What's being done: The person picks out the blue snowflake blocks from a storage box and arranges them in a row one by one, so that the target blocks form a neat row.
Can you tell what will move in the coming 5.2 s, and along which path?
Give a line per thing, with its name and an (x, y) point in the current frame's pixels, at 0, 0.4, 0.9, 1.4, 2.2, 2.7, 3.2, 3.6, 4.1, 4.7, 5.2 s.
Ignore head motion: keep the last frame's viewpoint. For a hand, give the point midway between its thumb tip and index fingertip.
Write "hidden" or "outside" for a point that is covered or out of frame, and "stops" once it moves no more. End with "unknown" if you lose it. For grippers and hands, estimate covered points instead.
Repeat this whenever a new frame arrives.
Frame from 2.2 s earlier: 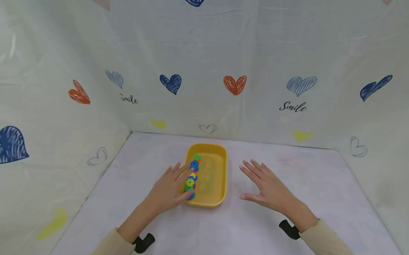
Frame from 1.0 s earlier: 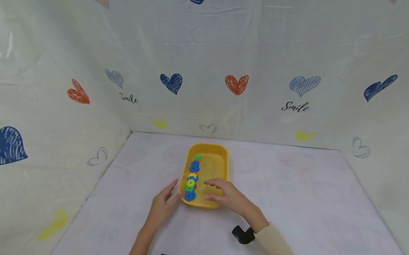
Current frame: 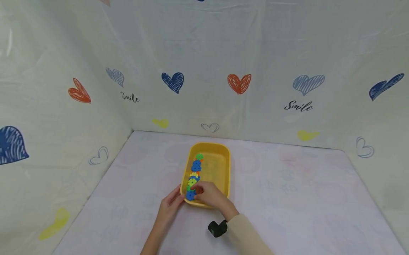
blue snowflake block: (190, 195) (190, 197) (187, 199) (188, 198) (191, 187) (206, 183) (221, 178) (227, 178) (233, 178) (240, 175) (238, 174)
right hand: (190, 195) (188, 199) (184, 200) (186, 201) (191, 187) (206, 182) (222, 178) (229, 178) (235, 178) (242, 174) (240, 174)

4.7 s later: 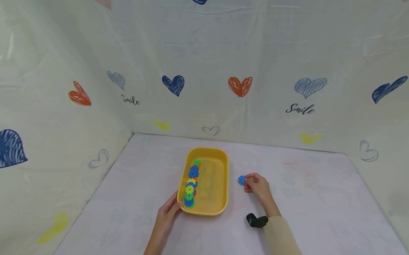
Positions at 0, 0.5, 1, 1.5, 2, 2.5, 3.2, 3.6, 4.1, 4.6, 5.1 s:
right hand: (244, 180) (242, 180) (242, 180) (244, 177) (227, 166) (201, 174) (192, 184) (190, 187) (188, 187) stops

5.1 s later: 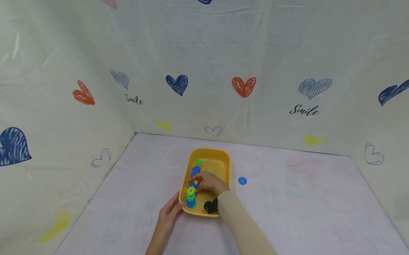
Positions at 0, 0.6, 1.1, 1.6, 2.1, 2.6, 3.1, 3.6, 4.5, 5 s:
blue snowflake block: (193, 186) (193, 185) (194, 185) (196, 185) (199, 187) (206, 180) (230, 178) (242, 179) (254, 180) (253, 181)
right hand: (189, 189) (188, 189) (189, 189) (193, 188) (200, 187) (208, 181) (232, 180) (245, 181) (258, 183) (257, 184)

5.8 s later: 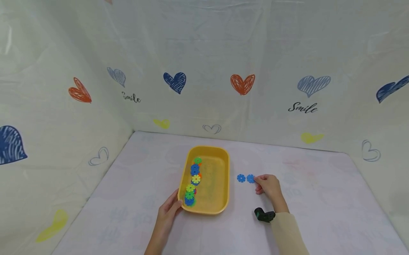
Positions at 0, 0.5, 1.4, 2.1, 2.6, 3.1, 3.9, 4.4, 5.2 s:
right hand: (255, 181) (255, 182) (253, 176) (220, 185) (194, 198) (186, 199) (185, 200) (185, 196) (186, 196)

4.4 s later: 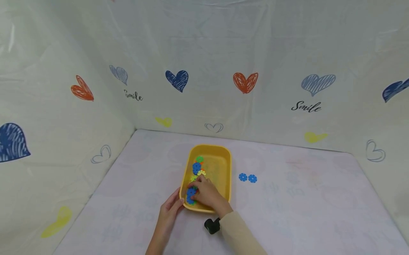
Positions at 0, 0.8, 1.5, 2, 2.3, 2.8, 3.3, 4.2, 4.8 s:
blue snowflake block: (192, 193) (192, 192) (199, 187) (203, 185) (208, 180) (224, 176) (244, 175) (264, 180) (264, 180)
blue snowflake block: (190, 200) (190, 200) (194, 190) (192, 194) stops
right hand: (186, 194) (188, 195) (198, 191) (203, 185) (208, 181) (225, 177) (246, 174) (267, 181) (267, 181)

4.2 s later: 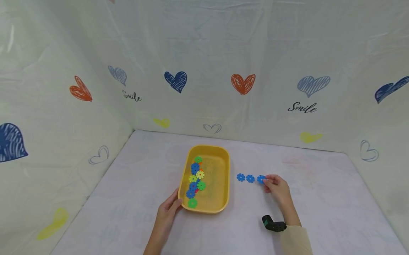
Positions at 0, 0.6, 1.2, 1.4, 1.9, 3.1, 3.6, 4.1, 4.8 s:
right hand: (265, 180) (265, 181) (264, 182) (264, 182) (264, 183) (267, 180) (249, 181) (220, 190) (193, 197)

